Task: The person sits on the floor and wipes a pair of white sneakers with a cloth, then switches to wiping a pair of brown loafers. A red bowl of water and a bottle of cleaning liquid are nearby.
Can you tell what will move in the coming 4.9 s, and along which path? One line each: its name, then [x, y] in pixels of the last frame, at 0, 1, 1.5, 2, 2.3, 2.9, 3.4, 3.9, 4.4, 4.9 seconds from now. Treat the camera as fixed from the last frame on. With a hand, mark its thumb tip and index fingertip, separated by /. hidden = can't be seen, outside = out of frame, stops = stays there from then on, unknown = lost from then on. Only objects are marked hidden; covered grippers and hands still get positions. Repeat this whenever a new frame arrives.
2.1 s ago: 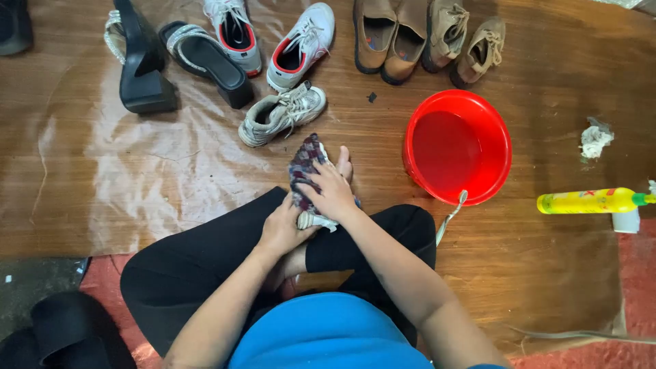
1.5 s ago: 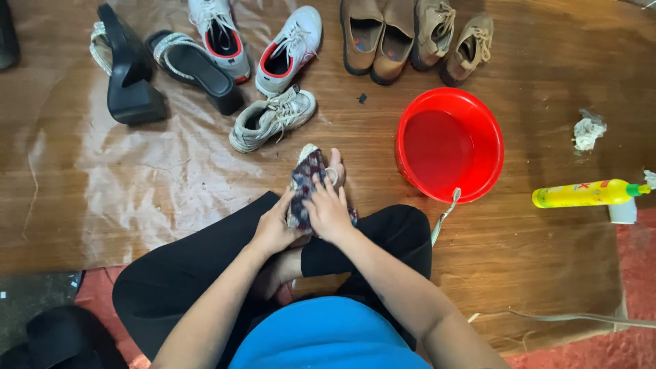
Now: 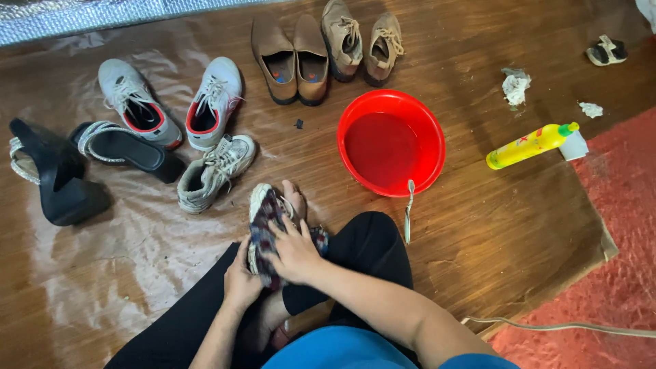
dark patterned cloth: [271, 228] [269, 204] [277, 223] [278, 234] [268, 217] [276, 228] [304, 270] [316, 189] [253, 227] [256, 197]
left hand: [269, 267]/[250, 233] [276, 267]/[249, 233] [271, 270]/[252, 232] [270, 272]/[254, 232] [271, 269]/[252, 233] [273, 267]/[252, 228] [268, 260]/[242, 225] [262, 250]/[241, 230] [275, 263]/[258, 239] [276, 265]/[258, 233]
right hand: [263, 253]/[270, 242] [257, 205]/[270, 193] [263, 242]/[273, 216] [277, 265]/[269, 234] [253, 244]/[256, 212] [268, 258]/[266, 223] [307, 266]/[309, 269] [346, 158]/[325, 154] [245, 248]/[250, 224] [243, 204]/[252, 178]

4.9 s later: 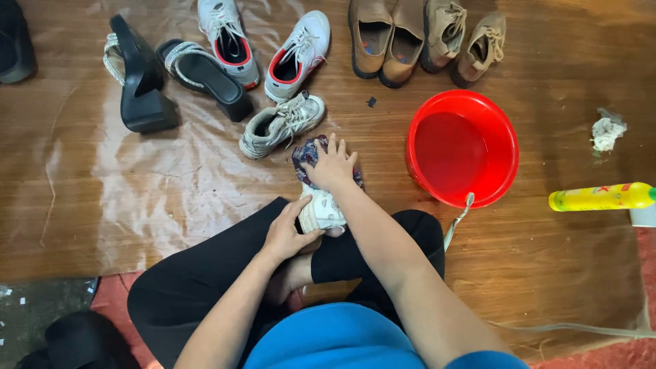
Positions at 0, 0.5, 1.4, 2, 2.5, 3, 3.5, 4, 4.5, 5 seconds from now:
off-white chunky sneaker: [321, 200] [321, 201] [296, 192] [295, 186] [297, 171] [297, 173] [294, 176] [294, 181] [282, 191] [284, 194]
dark patterned cloth: [316, 161] [322, 181] [382, 206] [376, 203] [374, 203] [374, 203] [373, 202] [377, 201] [332, 169] [330, 170]
left hand: [321, 232]/[311, 196] [326, 235]/[312, 202] [319, 177]/[292, 162] [325, 200]/[300, 202] [281, 206]/[280, 208] [274, 166]/[282, 172] [296, 167]/[283, 178] [300, 172]/[289, 179] [311, 185]/[294, 189] [307, 186]/[298, 189]
right hand: [303, 164]/[317, 141] [323, 201]/[316, 181] [393, 198]/[390, 188] [390, 193]/[384, 188] [389, 190]/[380, 186] [390, 193]/[380, 190] [389, 192]/[381, 190] [385, 186]/[381, 183] [303, 195]/[305, 171] [309, 180]/[309, 162]

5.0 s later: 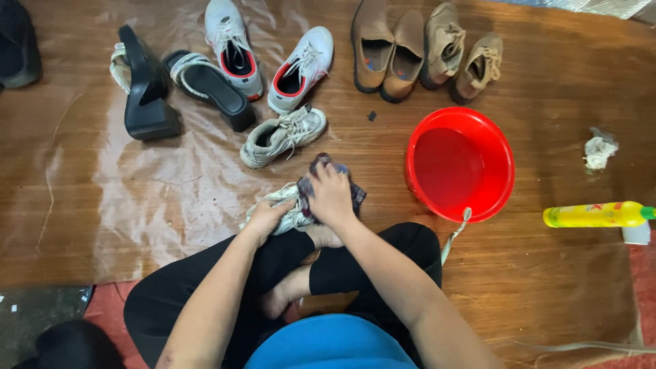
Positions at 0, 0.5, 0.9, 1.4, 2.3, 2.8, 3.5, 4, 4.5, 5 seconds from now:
off-white chunky sneaker: [282, 207] [289, 197] [291, 207] [284, 210] [240, 185] [169, 201] stops
off-white chunky sneaker: [283, 137] [283, 137] [283, 137] [283, 137] [283, 137] [283, 137] [285, 148] [273, 172] [241, 164] [307, 213]
dark patterned cloth: [328, 184] [332, 225] [372, 212] [319, 205] [348, 228] [328, 244] [331, 244] [325, 241] [326, 243] [340, 210]
left hand: [305, 200]/[296, 202] [286, 197]/[285, 192] [277, 193]/[282, 193] [297, 204]/[295, 201] [230, 188]/[229, 189] [228, 186]/[180, 184] [273, 180]/[272, 180] [264, 204]/[258, 212] [250, 185]/[228, 188] [293, 214]/[287, 244]
right hand: [307, 194]/[307, 176] [320, 263]/[317, 249] [387, 191]/[383, 188] [314, 194]/[317, 180] [353, 207]/[357, 203] [326, 264]/[318, 243] [321, 264]/[321, 248] [318, 263]/[316, 241] [316, 280]/[317, 242] [336, 213]/[342, 200]

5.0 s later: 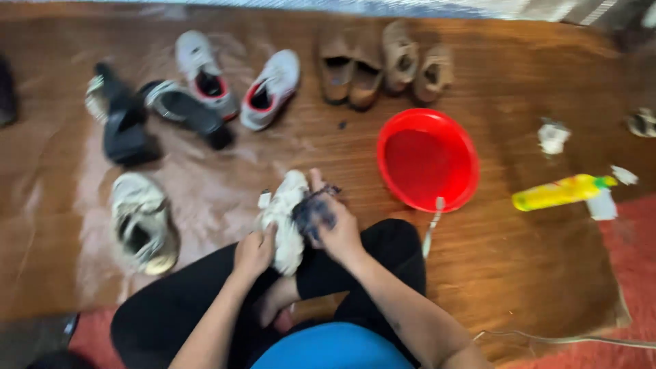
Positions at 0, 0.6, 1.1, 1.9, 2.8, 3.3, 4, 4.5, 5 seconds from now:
off-white chunky sneaker: [284, 220] [276, 220] [277, 214] [278, 221] [281, 233] [279, 227] [285, 220] [272, 220] [267, 221]
dark patterned cloth: [315, 213] [290, 196] [297, 222] [311, 247] [291, 203] [275, 196] [300, 230] [285, 207] [278, 185]
left hand: [270, 223]/[268, 254] [266, 221]/[275, 246] [265, 217]/[271, 242] [266, 220]/[268, 245] [298, 241]/[286, 252] [274, 228]/[271, 239] [279, 219]/[274, 234] [252, 217]/[253, 230] [254, 217]/[251, 234]
right hand: [310, 217]/[315, 204] [280, 196]/[284, 179] [284, 252]/[278, 229] [306, 246]/[306, 238] [287, 201]/[297, 185] [275, 210]/[275, 200] [296, 238]/[296, 231] [280, 232]/[280, 222] [275, 192]/[278, 184]

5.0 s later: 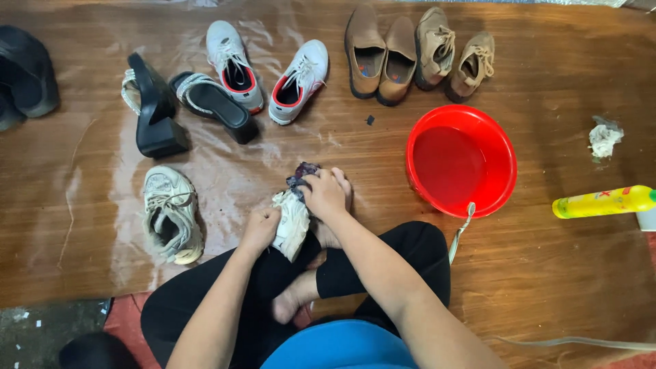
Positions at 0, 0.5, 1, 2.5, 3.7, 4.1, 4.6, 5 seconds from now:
off-white chunky sneaker: [293, 217] [296, 213] [299, 217] [298, 196] [294, 189] [288, 184] [265, 208] [276, 223]
dark patterned cloth: [304, 179] [308, 218] [314, 192] [344, 233] [338, 234] [335, 237] [337, 233] [298, 191]
left hand: [279, 210]/[276, 226] [282, 207]/[280, 226] [285, 209]/[284, 226] [297, 221]/[290, 210] [246, 181]/[275, 189] [258, 185]/[274, 189] [281, 215]/[273, 223] [314, 241]/[301, 241]
right hand: [301, 186]/[304, 178] [298, 234]/[306, 222] [306, 190]/[312, 179] [354, 213]/[348, 212] [345, 216]/[341, 217] [342, 220]/[338, 219] [347, 213]/[343, 212] [292, 212]/[314, 173]

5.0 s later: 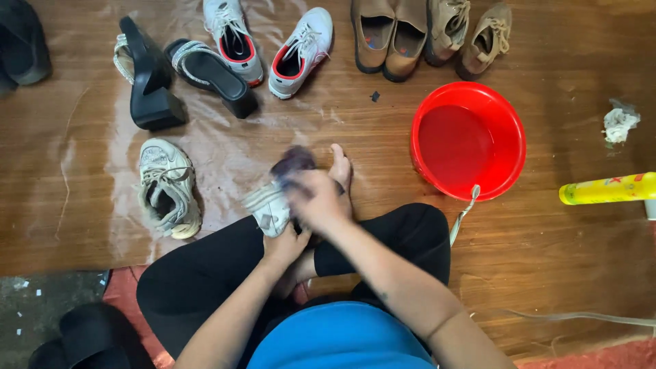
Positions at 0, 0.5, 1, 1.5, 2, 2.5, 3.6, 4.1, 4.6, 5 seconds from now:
dark patterned cloth: [294, 170] [321, 165] [302, 175] [287, 193] [300, 193] [319, 168] [308, 196] [281, 188] [300, 194] [312, 171]
left hand: [311, 221]/[298, 222] [311, 223]/[301, 227] [305, 222]/[295, 219] [299, 201]/[278, 207] [316, 215]/[290, 212] [313, 211]/[306, 224] [331, 197]/[317, 192] [277, 195]/[270, 186] [275, 229]/[265, 214] [296, 211]/[296, 203]
right hand: [288, 192]/[312, 152] [304, 170]/[310, 160] [279, 199]/[279, 180] [263, 220]/[259, 194] [273, 216]/[264, 196] [294, 175]/[299, 155] [297, 232]/[281, 222] [243, 230]/[230, 192] [282, 237]/[270, 219] [289, 197]/[284, 175]

